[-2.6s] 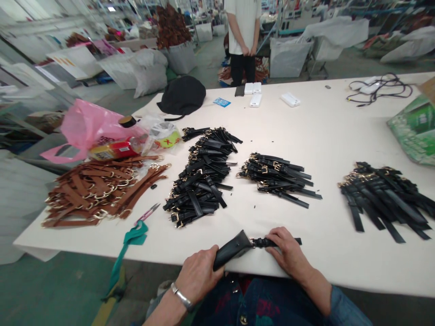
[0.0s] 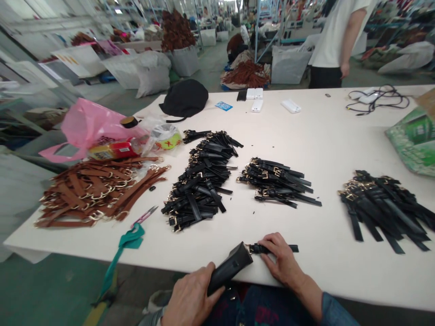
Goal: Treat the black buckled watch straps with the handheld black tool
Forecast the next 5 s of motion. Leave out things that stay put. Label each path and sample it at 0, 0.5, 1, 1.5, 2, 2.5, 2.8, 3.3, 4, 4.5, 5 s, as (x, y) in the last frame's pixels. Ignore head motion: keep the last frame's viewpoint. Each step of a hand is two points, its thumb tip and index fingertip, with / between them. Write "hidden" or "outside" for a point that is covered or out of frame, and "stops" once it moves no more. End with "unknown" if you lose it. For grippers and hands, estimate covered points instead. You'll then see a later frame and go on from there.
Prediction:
handheld black tool with hose: (230, 267) (225, 266) (228, 267) (234, 260) (238, 258) (239, 257) (236, 257) (237, 256) (252, 255) (254, 250) (255, 250)
black buckled watch strap: (270, 248) (268, 247) (268, 248) (270, 248) (270, 248) (272, 248) (271, 248) (270, 250) (276, 249) (281, 249) (281, 247)
left hand: (219, 288)/(216, 269) (214, 287)/(210, 274) (217, 289)/(214, 273) (222, 277)/(222, 262) (225, 276)/(226, 262) (225, 273)/(225, 261) (224, 272)/(223, 259) (223, 272)/(222, 260) (239, 272)/(238, 258) (242, 264)/(239, 255) (242, 264)/(240, 254)
right hand: (264, 255)/(258, 244) (255, 250)/(253, 245) (253, 252)/(252, 244) (265, 253)/(258, 245) (266, 253)/(262, 243) (267, 253)/(264, 246) (267, 254)/(263, 245) (273, 255)/(267, 248) (272, 255)/(270, 248) (275, 255)/(272, 248) (277, 256)/(270, 246)

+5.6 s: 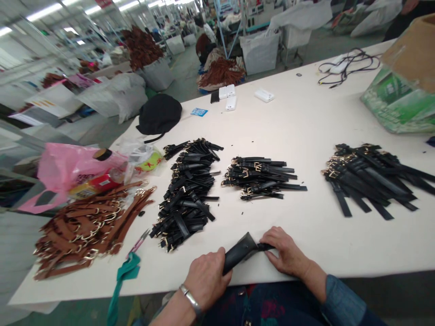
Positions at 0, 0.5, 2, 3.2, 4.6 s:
handheld black tool with hose: (237, 253) (241, 251) (220, 260) (230, 274) (240, 264)
black buckled watch strap: (268, 245) (268, 245) (258, 249) (262, 251) (267, 249)
left hand: (226, 270)/(223, 261) (231, 267)/(229, 258) (212, 281)/(209, 274) (222, 296)/(218, 286) (229, 285)/(225, 277)
right hand: (269, 252)/(260, 245) (269, 252)/(260, 245) (263, 254)/(258, 246) (259, 258)/(255, 259) (262, 256)/(261, 252)

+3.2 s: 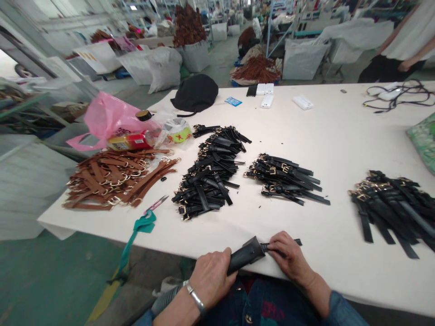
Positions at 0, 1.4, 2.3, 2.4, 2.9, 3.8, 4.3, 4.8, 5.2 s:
handheld black tool with hose: (245, 255) (256, 249) (245, 255) (246, 252) (239, 264) stops
black buckled watch strap: (277, 245) (283, 245) (280, 245) (279, 245) (277, 246) (259, 246) (265, 250) stops
left hand: (236, 271)/(231, 262) (244, 263)/(239, 256) (236, 270)/(230, 262) (239, 267)/(233, 260) (228, 279)/(224, 269) (230, 285)/(227, 272) (229, 286)/(226, 274) stops
right hand: (272, 251)/(268, 251) (275, 250)/(276, 246) (275, 251)/(275, 247) (276, 250)/(276, 247) (274, 253)/(267, 244) (263, 246)/(261, 250) (266, 243)/(266, 248) (264, 247)/(263, 250) (267, 242)/(265, 243)

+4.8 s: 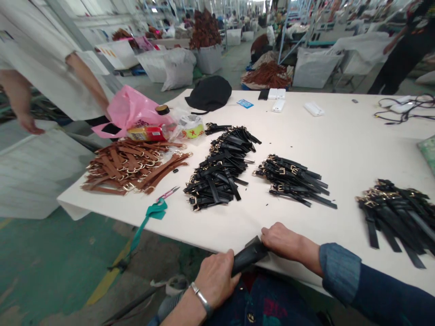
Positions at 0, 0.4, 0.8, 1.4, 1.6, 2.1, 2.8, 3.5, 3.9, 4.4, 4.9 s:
handheld black tool with hose: (247, 256) (248, 256) (246, 257) (247, 260) (250, 257) (255, 265) (267, 260) (247, 244) (245, 252) (235, 246) (234, 247)
black buckled watch strap: (267, 244) (269, 244) (276, 243) (275, 243) (278, 241) (286, 245) (288, 245) (279, 248) (281, 246) (275, 237) (275, 239)
left hand: (237, 273)/(234, 263) (238, 273)/(234, 263) (238, 275)/(234, 264) (238, 280)/(233, 266) (240, 277)/(236, 263) (245, 281)/(241, 262) (256, 279)/(254, 256) (242, 260)/(234, 253) (240, 268)/(233, 260) (229, 265)/(223, 259) (228, 265)/(222, 256)
right hand: (271, 241)/(269, 245) (273, 238)/(271, 238) (282, 230)/(280, 233) (280, 245)/(279, 247) (280, 244)/(276, 247) (286, 253)/(278, 251) (290, 251)/(281, 243) (291, 251)/(281, 240) (274, 257)/(268, 244) (272, 241)/(269, 233) (272, 234)/(268, 230)

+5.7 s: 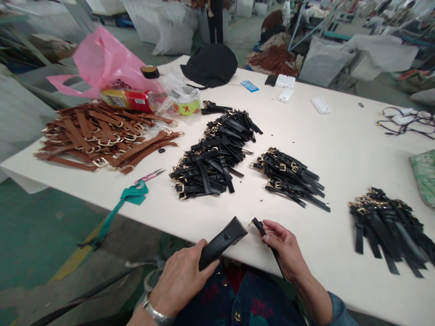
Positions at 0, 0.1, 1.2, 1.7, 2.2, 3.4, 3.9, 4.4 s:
handheld black tool with hose: (223, 241) (223, 241) (228, 249) (230, 248) (235, 239) hidden hidden (210, 240)
black buckled watch strap: (268, 240) (268, 240) (262, 231) (274, 239) (274, 241) (423, 218) hidden hidden
black buckled watch strap: (283, 195) (283, 195) (283, 195) (283, 195) (283, 195) (283, 195) (272, 210) (261, 226)
left hand: (215, 261)/(208, 247) (215, 261)/(208, 248) (218, 269)/(213, 257) (220, 268)/(215, 257) (226, 255)/(220, 244) unknown
right hand: (265, 237)/(264, 224) (265, 237)/(264, 224) (266, 232)/(262, 234) (259, 229)/(259, 234) (266, 240)/(268, 225) (413, 213)/(410, 209) unknown

